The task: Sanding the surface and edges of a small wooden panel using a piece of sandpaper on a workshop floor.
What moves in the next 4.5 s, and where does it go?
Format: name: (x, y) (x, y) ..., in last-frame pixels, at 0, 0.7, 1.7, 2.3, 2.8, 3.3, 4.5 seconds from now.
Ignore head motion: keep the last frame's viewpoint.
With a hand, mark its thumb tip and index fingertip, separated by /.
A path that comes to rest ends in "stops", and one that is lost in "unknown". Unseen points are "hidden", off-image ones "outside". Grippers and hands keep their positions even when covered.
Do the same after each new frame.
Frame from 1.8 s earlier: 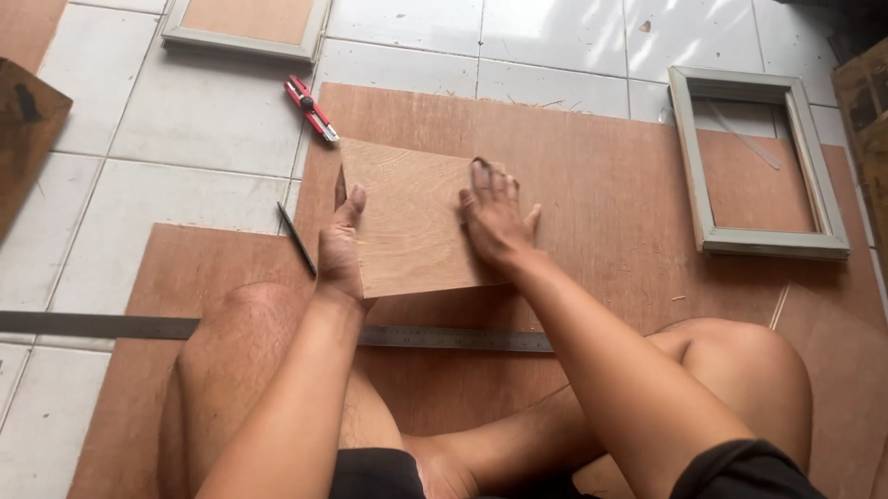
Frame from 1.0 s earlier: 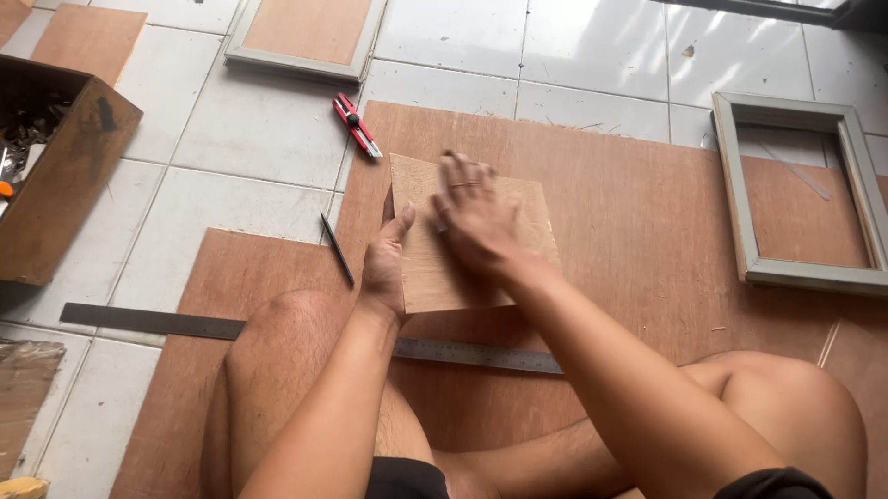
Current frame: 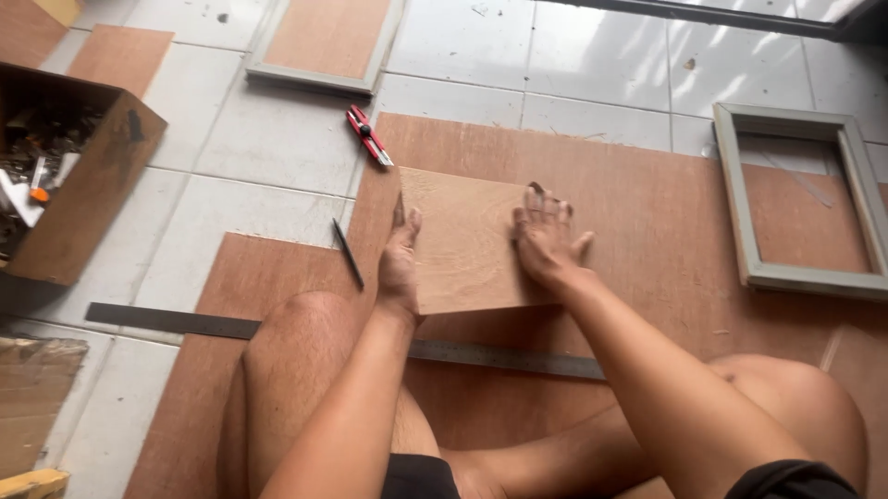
small plywood panel: (480, 243) (467, 226) (490, 243) (487, 245) (484, 243) stops
piece of sandpaper: (541, 205) (483, 236) (562, 221) (544, 202) (522, 193) (463, 219) (515, 231)
left hand: (425, 195)/(411, 171) (404, 191)/(387, 173) (433, 202)/(413, 173) (421, 214)/(399, 182) (421, 216)/(400, 188) (435, 210)/(422, 182) (429, 197)/(412, 168)
right hand: (516, 209)/(530, 189) (455, 258)/(457, 221) (530, 229)/(544, 204) (515, 206)/(527, 184) (492, 202)/(501, 177) (434, 230)/(439, 195) (490, 243)/(493, 210)

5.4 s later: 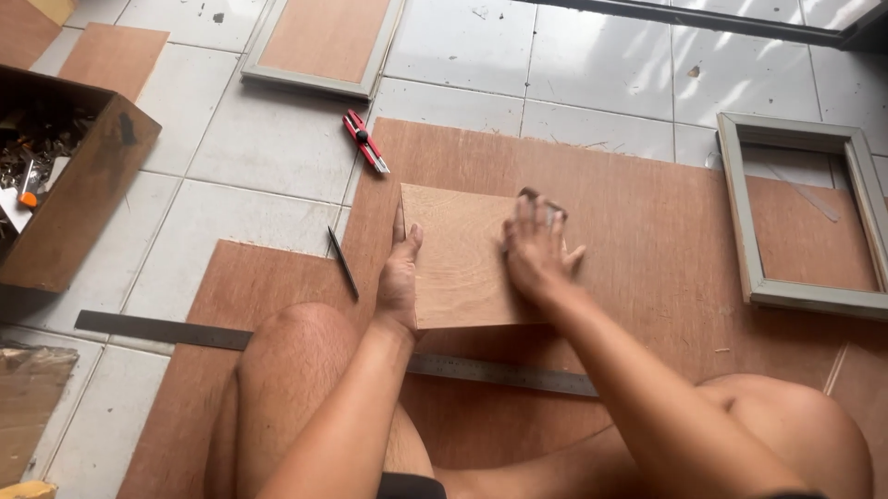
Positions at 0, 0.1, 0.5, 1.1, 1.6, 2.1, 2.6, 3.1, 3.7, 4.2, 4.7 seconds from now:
piece of sandpaper: (540, 215) (493, 240) (539, 199) (554, 229) (515, 275) (468, 297) (478, 297) (551, 279) (549, 275) (543, 264) (545, 278)
left hand: (418, 221)/(404, 195) (430, 224)/(416, 198) (418, 214)/(405, 187) (407, 224)/(394, 199) (411, 227)/(401, 205) (415, 230)/(399, 211) (426, 227)/(412, 212) (454, 261)/(419, 202) (447, 259)/(409, 206) (443, 256)/(402, 206) (443, 259)/(402, 209)
right hand: (506, 224)/(521, 197) (460, 263)/(470, 226) (508, 203)/(519, 183) (527, 240)/(538, 213) (492, 288)/(497, 252) (436, 317)/(454, 269) (449, 310)/(477, 273) (530, 284)/(551, 257) (533, 282)/(549, 243) (526, 272)/(543, 231) (530, 290)/(546, 246)

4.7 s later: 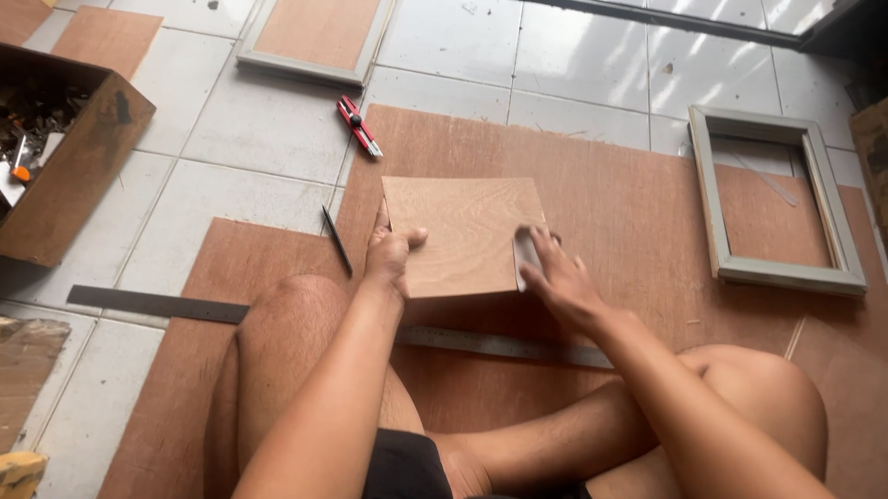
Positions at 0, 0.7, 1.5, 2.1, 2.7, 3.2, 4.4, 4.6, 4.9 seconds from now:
small plywood panel: (468, 234) (471, 232) (473, 222) (473, 223) (474, 223) (472, 224) (477, 185) (493, 193) (533, 199)
piece of sandpaper: (530, 254) (534, 252) (486, 228) (464, 225) (457, 233) (466, 240) (583, 268) (577, 274) (575, 281)
left hand: (435, 236)/(395, 190) (434, 236)/(397, 193) (428, 196)/(419, 183) (419, 192)/(439, 195) (420, 196)/(444, 197) (422, 196)/(440, 198) (422, 180)/(430, 159) (442, 174)/(469, 149) (497, 134)/(522, 130)
right hand: (517, 263)/(531, 225) (513, 265)/(531, 232) (456, 255)/(467, 212) (431, 243)/(442, 212) (441, 268)/(445, 221) (441, 276)/(454, 228) (584, 278)/(620, 256) (589, 269)/(603, 261) (566, 250)/(580, 250)

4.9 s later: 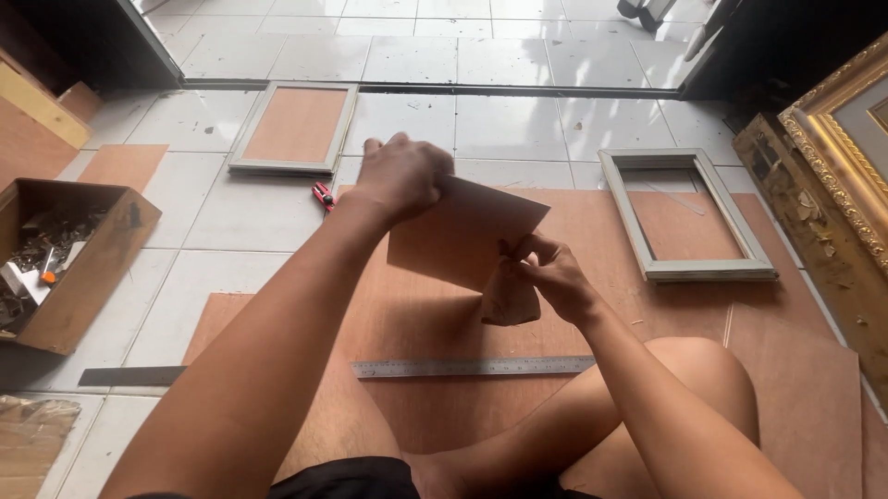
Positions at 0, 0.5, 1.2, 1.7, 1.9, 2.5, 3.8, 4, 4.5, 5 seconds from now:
small plywood panel: (465, 233) (477, 231) (431, 281) (426, 270) (429, 271) (426, 270) (424, 271) (426, 269) (427, 270) (419, 267)
piece of sandpaper: (511, 292) (518, 238) (481, 278) (474, 283) (463, 277) (462, 249) (466, 234) (441, 283) (462, 259) (458, 228)
left hand: (428, 189)/(448, 183) (415, 244)/(349, 234) (387, 243)/(384, 259) (380, 237)/(383, 249) (377, 237)/(386, 248) (381, 235)/(394, 239) (377, 242)/(370, 235) (376, 241)/(364, 235) (374, 242)/(358, 234) (380, 250)/(377, 249)
right hand: (498, 268)/(509, 267) (535, 229)/(548, 237) (484, 271)/(504, 249) (487, 275)/(476, 260) (458, 284)/(456, 257) (452, 250)/(460, 232) (452, 235)/(469, 220) (428, 302)/(438, 264) (449, 265)/(464, 243) (442, 231)/(461, 212)

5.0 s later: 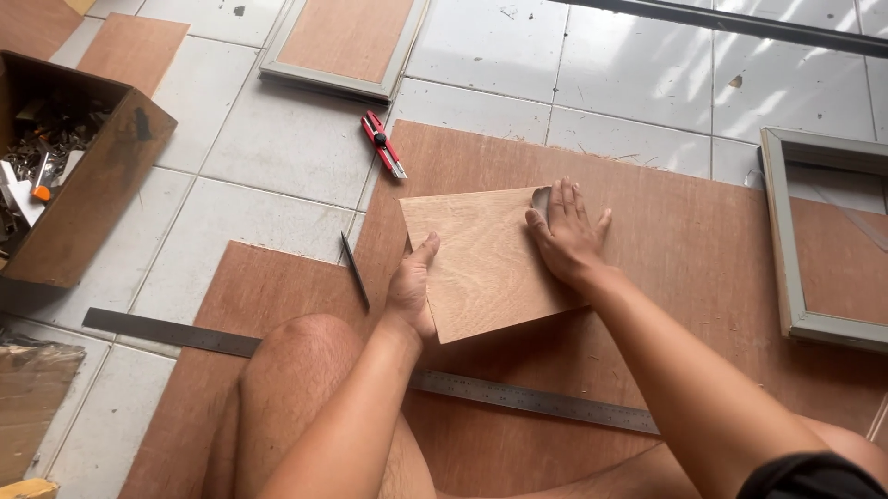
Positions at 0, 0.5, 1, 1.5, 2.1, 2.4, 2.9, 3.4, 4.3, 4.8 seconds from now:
small plywood panel: (493, 259) (506, 270) (509, 269) (510, 268) (507, 270) (505, 268) (507, 267) (507, 270) (499, 261) (497, 265)
piece of sandpaper: (547, 207) (552, 214) (508, 262) (467, 283) (541, 271) (562, 216) (500, 264) (432, 204) (550, 272) (557, 261)
left hand: (447, 232)/(441, 221) (451, 230)/(460, 226) (447, 233)/(449, 222) (445, 221)/(468, 220) (445, 225)/(446, 209) (452, 224)/(455, 209) (452, 222)/(464, 212) (418, 200)/(471, 205) (426, 225)/(435, 219) (437, 219)/(453, 211)
right hand: (526, 209)/(552, 183) (537, 222)/(552, 191) (500, 286)/(503, 239) (455, 312)/(459, 261) (525, 284)/(540, 244) (549, 223)/(567, 195) (483, 289)/(486, 241) (430, 221)/(426, 181) (540, 279)/(554, 248) (543, 270)/(554, 238)

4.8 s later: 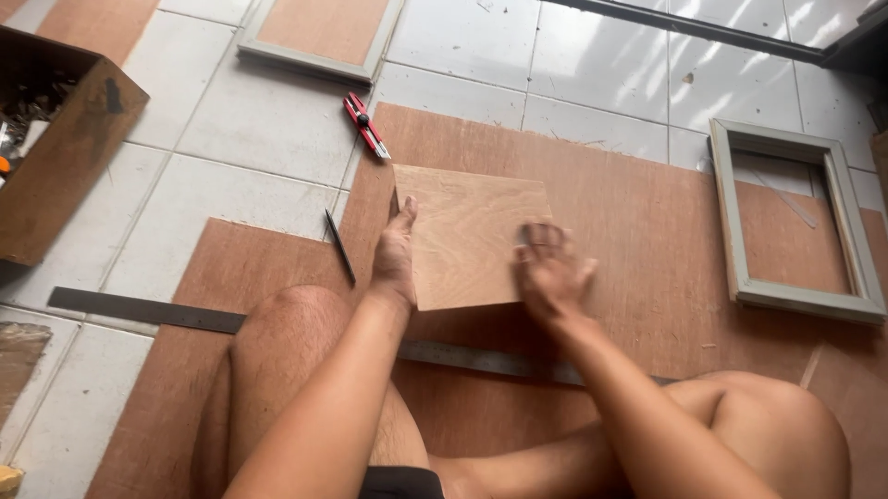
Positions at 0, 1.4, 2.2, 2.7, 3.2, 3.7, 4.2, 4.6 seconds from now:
piece of sandpaper: (530, 240) (531, 190) (428, 239) (412, 255) (512, 190) (430, 208) (426, 220) (522, 201)
left hand: (421, 193)/(434, 188) (417, 179)/(441, 177) (394, 198)/(448, 196) (364, 191)/(426, 185) (412, 195)/(432, 189) (413, 178)/(451, 176) (405, 173)/(434, 178) (388, 177)/(411, 179)
right hand: (518, 248)/(527, 219) (508, 188)/(527, 172) (409, 274)/(410, 226) (400, 291)/(391, 244) (497, 192)/(505, 167) (420, 240)/(420, 196) (394, 251)/(399, 209) (508, 200)/(523, 185)

